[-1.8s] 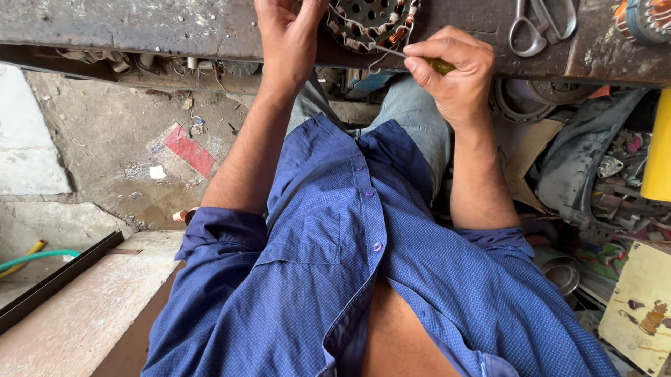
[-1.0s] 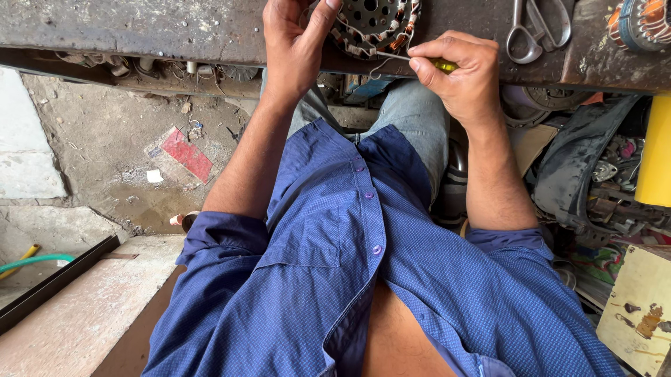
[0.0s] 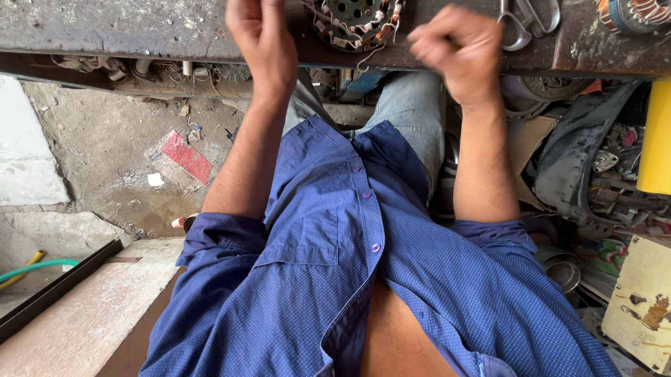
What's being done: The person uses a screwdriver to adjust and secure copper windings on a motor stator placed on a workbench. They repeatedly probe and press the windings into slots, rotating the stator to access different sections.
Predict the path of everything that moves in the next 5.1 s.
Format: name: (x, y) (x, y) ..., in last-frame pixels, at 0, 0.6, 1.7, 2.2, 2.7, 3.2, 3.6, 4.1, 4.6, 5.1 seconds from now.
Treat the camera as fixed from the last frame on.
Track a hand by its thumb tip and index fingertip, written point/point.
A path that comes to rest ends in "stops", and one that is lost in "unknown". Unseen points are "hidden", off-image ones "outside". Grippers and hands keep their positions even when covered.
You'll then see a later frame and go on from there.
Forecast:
yellow-handled screwdriver: (415, 52) (412, 59) (425, 42) (421, 48) (421, 46) (430, 29) (416, 43) (414, 54) stops
round motor stator with copper windings: (355, 16) (357, 11) (371, 6) (365, 7) (366, 3) (366, 0) (362, 3) (368, 6) (368, 9) (356, 14)
white binding string: (317, 13) (332, 38) (368, 30) (357, 34) hidden hidden hidden hidden (354, 37) (336, 15)
left hand: outside outside (356, 47)/(352, 36) (352, 19)/(345, 9) (356, 38)/(347, 24) (361, 50)/(353, 35) (357, 53)/(347, 29) (354, 39)/(349, 28) (354, 30)/(352, 22) outside
right hand: (424, 34)/(423, 33) (395, 56)/(398, 47) (411, 41)/(415, 34) (404, 42)/(408, 37) (408, 42)/(411, 35) (420, 36)/(438, 18) (415, 47)/(421, 37) (414, 48)/(426, 47) (420, 45)/(432, 43) (411, 48)/(426, 47)

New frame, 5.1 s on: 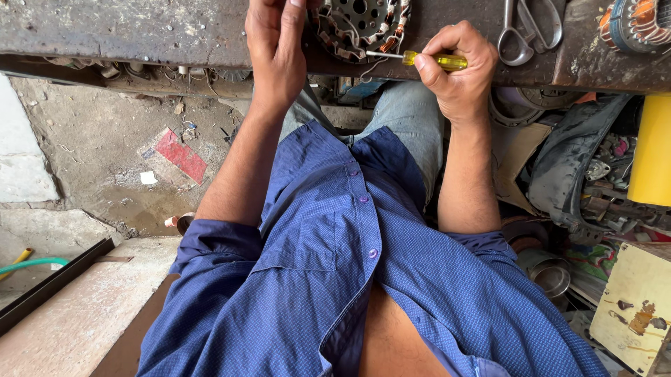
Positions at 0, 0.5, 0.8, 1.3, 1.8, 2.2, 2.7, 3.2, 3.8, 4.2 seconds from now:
yellow-handled screwdriver: (417, 59) (417, 60) (414, 60) (414, 60) (417, 57) (415, 59) (412, 55) (427, 47) (415, 58) (421, 43)
white binding string: (343, 20) (344, 22) (345, 21) (345, 22) (353, 31) (354, 33) (357, 41) (360, 42) (360, 41) (354, 38)
left hand: outside (318, 9)/outside (320, 11)/outside (323, 10)/outside (335, 35)/(343, 18) (340, 36)/(344, 17) (349, 59)/(363, 28) (356, 33)/(345, 31) (352, 28)/(341, 21) (338, 24)/(342, 16)
right hand: (416, 56)/(432, 55) (417, 56)/(432, 54) (413, 56)/(429, 55) (411, 57)/(427, 55) (415, 56)/(428, 53) (413, 56)/(428, 54) (414, 54)/(424, 51) (434, 46)/(442, 44) (414, 54)/(426, 53) (430, 50)/(426, 42)

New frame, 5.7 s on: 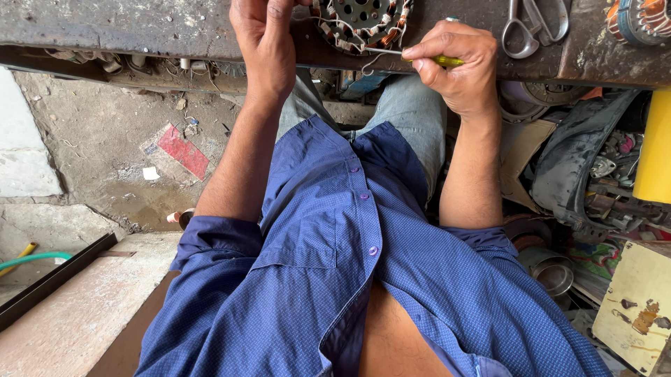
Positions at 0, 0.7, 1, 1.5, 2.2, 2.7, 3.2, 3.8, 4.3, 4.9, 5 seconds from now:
yellow-handled screwdriver: (418, 57) (412, 49) (417, 50) (417, 46) (412, 40) (471, 17) (420, 55) (414, 52) (411, 57) (401, 55) (409, 55)
left hand: outside outside outside outside (314, 0)/outside (330, 28)/(310, 26) (337, 83)/(330, 71) (355, 74)/(357, 41) (352, 67)/(356, 42) (352, 66)/(347, 44) (352, 66)/(347, 45)
right hand: (413, 57)/(410, 54) (410, 51)/(405, 45) (414, 50)/(409, 46) (412, 45)/(408, 42) (408, 32)/(400, 24) (455, 39)/(459, 9) (417, 57)/(412, 46) (413, 52)/(411, 43) (404, 59)/(405, 46) (395, 63)/(398, 46) (402, 61)/(402, 47)

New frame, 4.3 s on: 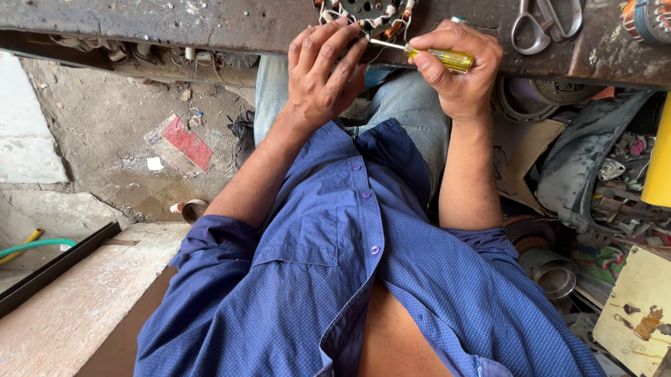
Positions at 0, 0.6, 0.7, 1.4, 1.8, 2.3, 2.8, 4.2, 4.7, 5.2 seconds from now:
white binding string: (337, 12) (337, 12) (337, 12) (337, 12) (337, 12) (337, 12) (337, 12) (357, 13) (361, 17) (366, 20)
left hand: (360, 62)/(365, 36) (360, 61)/(356, 38) (359, 61)/(356, 39) (355, 62)/(357, 41) (355, 61)/(358, 42) (356, 62)/(359, 41) (361, 63)/(350, 45) outside outside outside/(269, 8)

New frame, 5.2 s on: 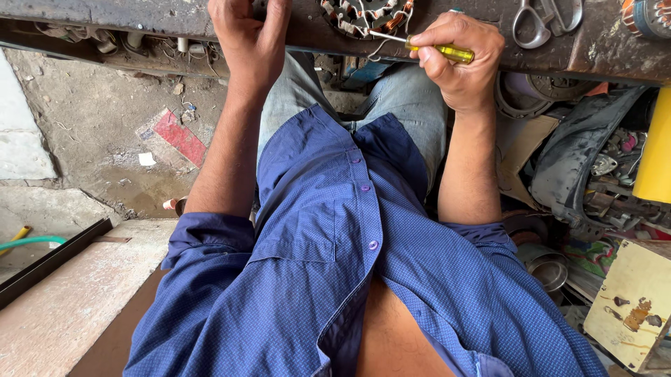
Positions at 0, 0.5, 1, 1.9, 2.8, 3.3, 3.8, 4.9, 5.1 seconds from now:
yellow-handled screwdriver: (421, 45) (417, 46) (420, 40) (420, 40) (410, 50) (384, 121) (424, 91) (411, 62) (413, 64)
white binding string: (364, 13) (364, 13) (366, 11) (366, 15) (366, 21) (361, 64) (341, 7) (358, 12) (358, 12)
left hand: outside outside outside outside (328, 22)/(308, 7) (357, 20)/outside outside (353, 46)/(354, 17) (352, 48)/(355, 18)
right hand: (421, 46)/(417, 43) (414, 46)/(412, 43) (421, 41)/(418, 37) (422, 38)/(416, 38) (408, 52)/(402, 49) (391, 131)/(382, 126) (421, 98)/(421, 85) (406, 62)/(408, 52) (408, 62)/(408, 53)

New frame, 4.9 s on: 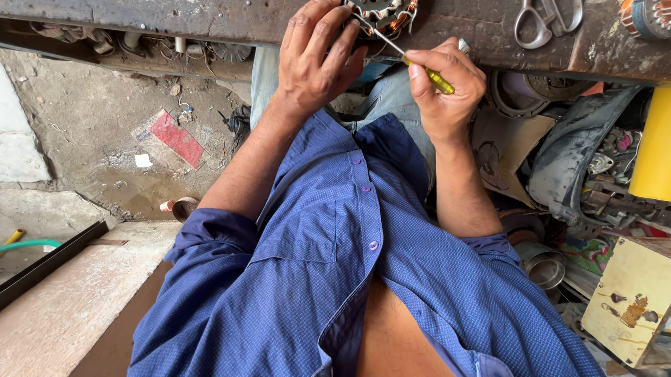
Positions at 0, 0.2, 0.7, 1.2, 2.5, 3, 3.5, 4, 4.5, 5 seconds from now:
yellow-handled screwdriver: (413, 63) (415, 64) (411, 64) (412, 61) (407, 106) (521, 107) (431, 98) (405, 68) (420, 42) (424, 36)
white binding string: (359, 13) (359, 13) (359, 13) (359, 13) (381, 66) (368, 79) (362, 57) (352, 25) stops
left hand: (355, 47)/(356, 19) (354, 49)/(357, 19) (353, 47)/(357, 20) (355, 48)/(358, 18) (374, 103)/(370, 63) (375, 150)/(359, 140) unknown
right hand: (408, 63)/(411, 53) (411, 62)/(411, 54) (410, 62)/(409, 55) (411, 58)/(411, 51) (422, 110)/(409, 105) (539, 114)/(536, 109) (425, 107)/(430, 90) (397, 70)/(401, 54) (418, 39)/(417, 38) (423, 30)/(418, 34)

